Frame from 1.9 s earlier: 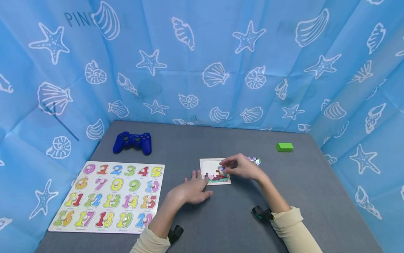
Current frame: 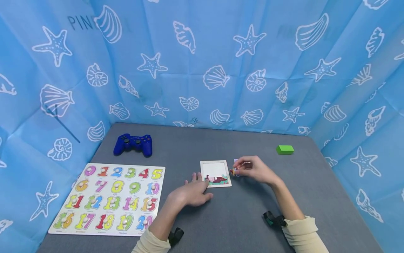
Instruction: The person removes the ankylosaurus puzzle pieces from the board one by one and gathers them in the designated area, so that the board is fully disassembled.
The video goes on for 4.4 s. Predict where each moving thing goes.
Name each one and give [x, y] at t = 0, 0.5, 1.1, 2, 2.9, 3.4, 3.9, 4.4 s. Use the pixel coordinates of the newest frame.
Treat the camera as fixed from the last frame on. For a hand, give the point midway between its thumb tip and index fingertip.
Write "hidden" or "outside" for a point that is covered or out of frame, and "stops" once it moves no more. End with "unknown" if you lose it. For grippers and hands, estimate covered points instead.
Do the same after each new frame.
blue and brown edge jigsaw piece: [234, 171] [252, 171] [260, 173] stops
green corner jigsaw piece with dinosaur tail: [210, 181] [210, 181] [210, 181] [209, 181] [208, 181] [219, 178] [239, 181] [242, 183]
right hand: [239, 171] [258, 169] [264, 172] [219, 175] [213, 177] [223, 174] [243, 178] [247, 180]

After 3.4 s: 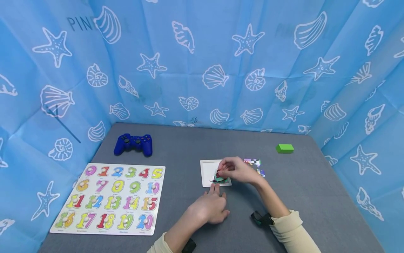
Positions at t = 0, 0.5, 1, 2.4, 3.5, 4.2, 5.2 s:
green corner jigsaw piece with dinosaur tail: [219, 177] [238, 180] [242, 182] stops
brown and green edge jigsaw piece: [215, 181] [215, 181] [215, 181] [216, 179] [246, 178] [254, 183] hidden
right hand: [223, 173] [242, 177] [246, 179] [218, 179] [250, 177] [255, 181] [228, 179]

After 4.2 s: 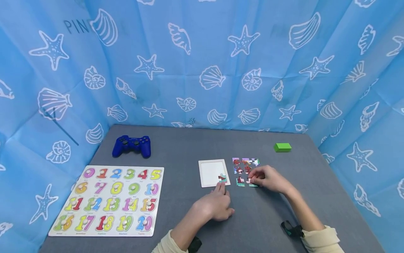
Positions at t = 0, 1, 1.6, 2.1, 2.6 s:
green and brown corner jigsaw piece: [222, 179] [223, 177] [227, 178] [254, 180] [265, 182]
left hand: [235, 202] [232, 202] [226, 203] stops
right hand: [253, 180] [227, 179] [232, 178] [254, 179] [268, 179]

